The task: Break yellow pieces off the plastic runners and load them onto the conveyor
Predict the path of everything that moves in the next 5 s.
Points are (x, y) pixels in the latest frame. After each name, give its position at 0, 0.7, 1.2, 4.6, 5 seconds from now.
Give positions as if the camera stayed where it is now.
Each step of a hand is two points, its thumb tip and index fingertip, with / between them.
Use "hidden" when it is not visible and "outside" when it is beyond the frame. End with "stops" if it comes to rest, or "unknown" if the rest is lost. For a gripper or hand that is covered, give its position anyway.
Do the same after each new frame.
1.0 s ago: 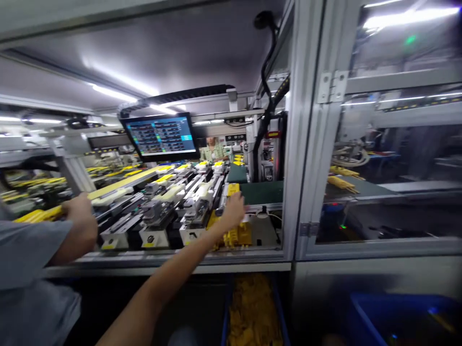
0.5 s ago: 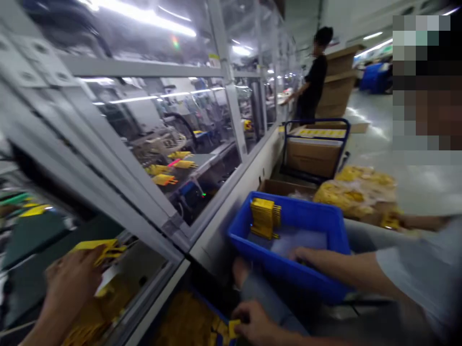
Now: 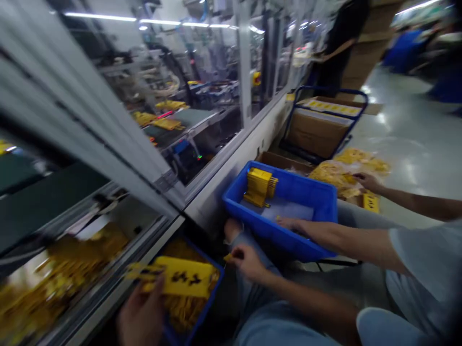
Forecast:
yellow printed plastic tag with prongs: hidden (238, 330) (239, 345) hidden hidden
small yellow plastic clip: (228, 258) (221, 300) (223, 308) hidden hidden
yellow printed plastic tag with prongs: hidden hidden (53, 204) (52, 253) outside
small yellow plastic clip: hidden hidden hidden (187, 291) (196, 257)
right hand: (230, 262)/(231, 259) (223, 299)/(222, 298) (225, 307)/(223, 307) (183, 297)/(192, 293) (196, 263)/(201, 257)

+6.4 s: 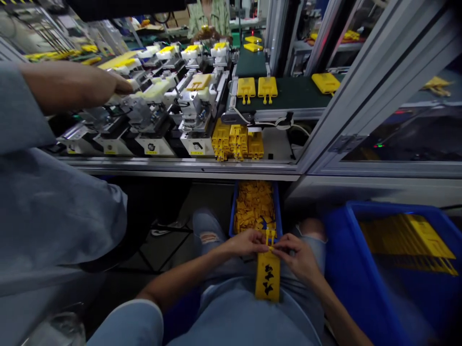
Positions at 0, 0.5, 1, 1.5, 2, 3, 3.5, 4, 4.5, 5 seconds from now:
yellow printed plastic tag with prongs: (269, 275) (271, 274) (272, 274) (267, 278) (265, 252) (232, 132) (229, 131) hidden hidden hidden
yellow printed plastic tag with prongs: (267, 86) (267, 86) (267, 86) (267, 86) (267, 86) (267, 86) (267, 86) (267, 86) (269, 88) (293, 79)
small yellow plastic clip: hidden hidden hidden hidden hidden hidden hidden hidden (278, 200) (295, 199)
left hand: (271, 249)/(267, 248) (275, 252)/(271, 251) (272, 249)/(271, 249) (266, 257)/(269, 257) (265, 242)/(259, 239) (249, 145)/(248, 141) (247, 145)/(239, 140) (283, 100)/(265, 101) (280, 112)/(284, 99) (288, 88)/(286, 87)
right hand: (273, 248)/(272, 247) (274, 252)/(275, 252) (277, 250)/(278, 250) (269, 252)/(280, 259) (283, 224)/(280, 230) (260, 224)/(262, 228) unknown

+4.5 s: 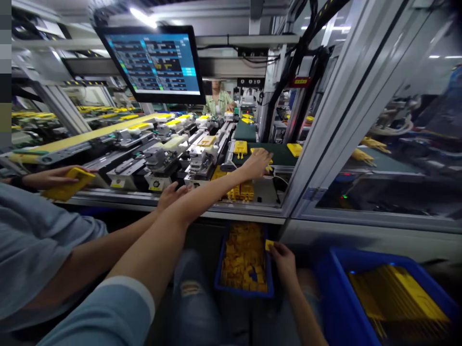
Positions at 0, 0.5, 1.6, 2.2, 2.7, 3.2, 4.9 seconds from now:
yellow printed plastic tag with prongs: (259, 154) (273, 152) (262, 325) (262, 329) (258, 334) (254, 313) hidden
small yellow plastic clip: (269, 245) (283, 243) (266, 286) (265, 297) (263, 304) hidden hidden
yellow printed plastic tag with prongs: (240, 147) (240, 147) (240, 147) (240, 147) (240, 147) (240, 147) (259, 163)
left hand: (267, 169)/(270, 161) (270, 158)/(269, 156) (266, 287)/(267, 301) (266, 286)/(265, 300) (261, 305)/(261, 307) (255, 302)/(250, 295) (259, 169)/(263, 165)
right hand: (270, 247)/(269, 246) (286, 245)/(287, 237) (268, 293)/(262, 286) (265, 296)/(268, 297) (264, 303)/(269, 312) (269, 280)/(274, 296) unknown

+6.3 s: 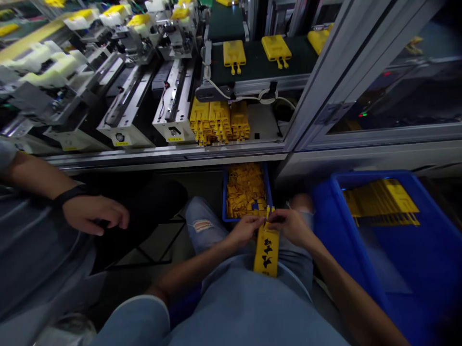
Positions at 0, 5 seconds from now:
left hand: (267, 219)/(269, 228) (157, 128)/(179, 125)
right hand: (269, 226)/(267, 223) (185, 119)/(191, 109)

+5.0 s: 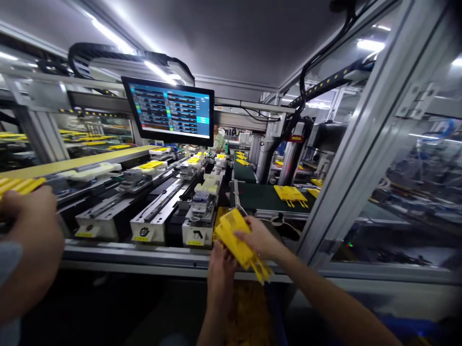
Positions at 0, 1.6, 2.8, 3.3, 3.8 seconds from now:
bunch of yellow plastic tags: (237, 238) (232, 295) (222, 293) (235, 298) (242, 299)
left hand: (219, 242)/(227, 237) (228, 274)/(228, 274) (212, 270)/(215, 269) (227, 274)/(225, 271) (235, 273)/(238, 276)

